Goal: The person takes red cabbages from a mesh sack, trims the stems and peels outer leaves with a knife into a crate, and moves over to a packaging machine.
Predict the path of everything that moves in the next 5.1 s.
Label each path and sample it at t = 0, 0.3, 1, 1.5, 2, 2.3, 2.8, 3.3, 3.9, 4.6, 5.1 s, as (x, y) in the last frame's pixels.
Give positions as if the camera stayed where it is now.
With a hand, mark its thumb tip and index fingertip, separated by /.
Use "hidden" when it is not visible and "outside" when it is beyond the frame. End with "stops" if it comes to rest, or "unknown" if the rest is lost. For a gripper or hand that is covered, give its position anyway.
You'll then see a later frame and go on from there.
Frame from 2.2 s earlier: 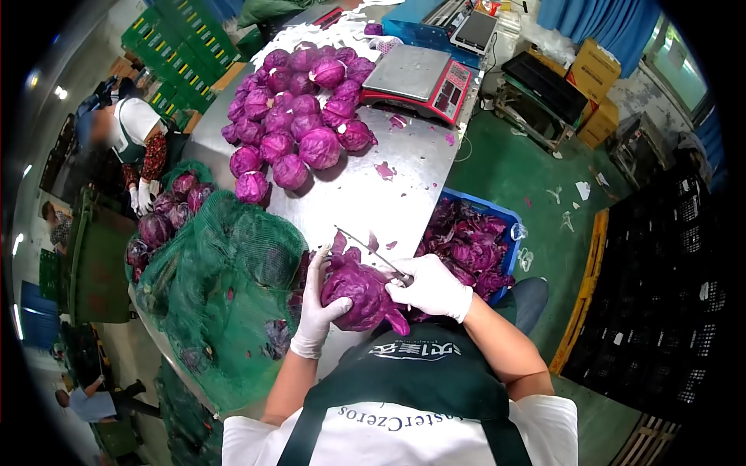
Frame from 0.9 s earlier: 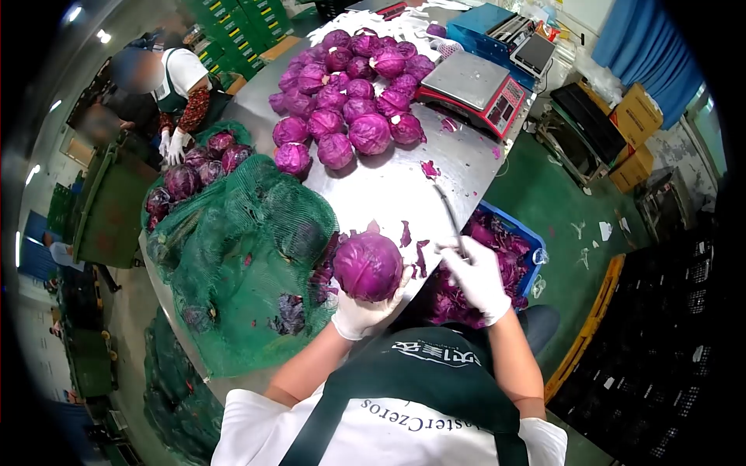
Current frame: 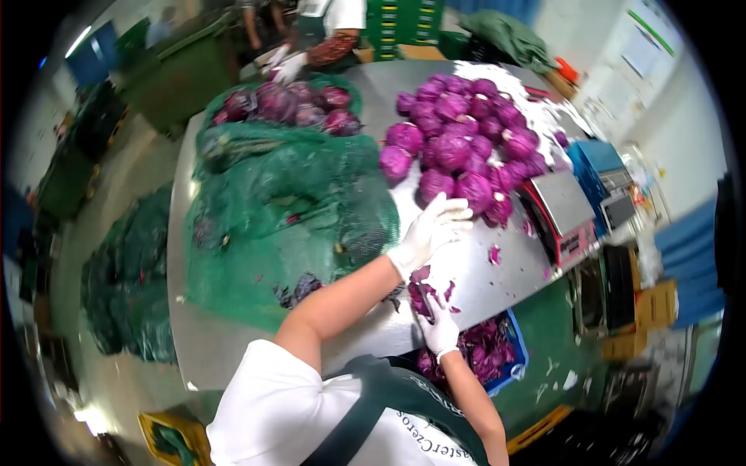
trimming knife: (427, 304) (461, 313) (446, 330) (439, 324) (435, 331) (438, 320) (457, 311) hidden hidden (436, 336) (442, 331)
small dark red cabbage: hidden hidden (307, 184) (356, 307) (419, 338) (419, 327) (433, 331) (425, 330) (416, 332) (423, 336) (425, 335)
bunch of cabbage leaf scraps: (421, 296) (464, 308) hidden hidden hidden hidden hidden hidden hidden hidden hidden
dark outer cabbage leaf: hidden hidden hidden hidden hidden hidden (445, 321) (472, 310) hidden hidden hidden
left hand: (439, 194)/(463, 204) (298, 207)/(307, 204) (324, 195)/(294, 173) (359, 331)/(368, 278) (420, 345)/(428, 324) (426, 335)/(418, 288) (431, 345)/(437, 301) (434, 341)/(430, 305) (418, 351)/(417, 309) (424, 354)/(427, 314) (427, 352)/(425, 313)
right hand: (418, 317)/(429, 296) (453, 322)/(464, 302) (435, 349)/(440, 338) (433, 334)/(439, 314) (422, 352)/(440, 329) (431, 346)/(437, 323) (446, 326)/(450, 317) (462, 323)/(448, 329) (479, 354)/(480, 353) (434, 350)/(442, 330) (438, 348)/(449, 330)

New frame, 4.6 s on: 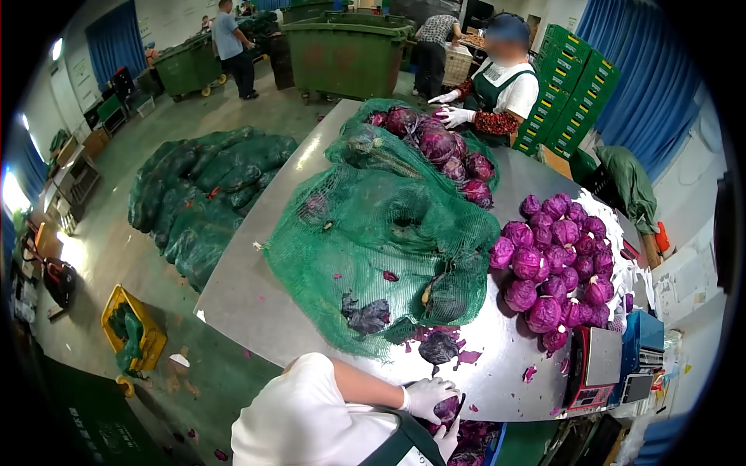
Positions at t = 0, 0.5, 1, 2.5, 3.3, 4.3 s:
trimming knife: (457, 412) (458, 411) (458, 410) (458, 409) (458, 409) (497, 376)
right hand: (445, 423)/(460, 410) (443, 423)/(461, 413) (441, 422)/(461, 414) (442, 422)/(463, 414) (445, 420)/(461, 414) (480, 418)/(493, 413)

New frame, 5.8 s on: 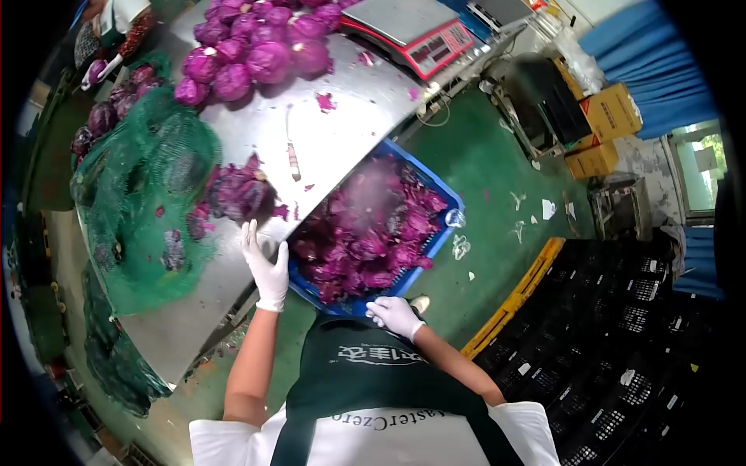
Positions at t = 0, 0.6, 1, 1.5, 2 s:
left hand: (283, 244)/(253, 221) (512, 274)/(507, 270) (486, 214)/(484, 208) (542, 98)/(534, 92) (524, 66)/(513, 62)
right hand: (367, 306)/(369, 315) (475, 352)/(474, 348) (558, 239)/(555, 229) (566, 131)/(562, 133) (536, 7)/(534, 8)

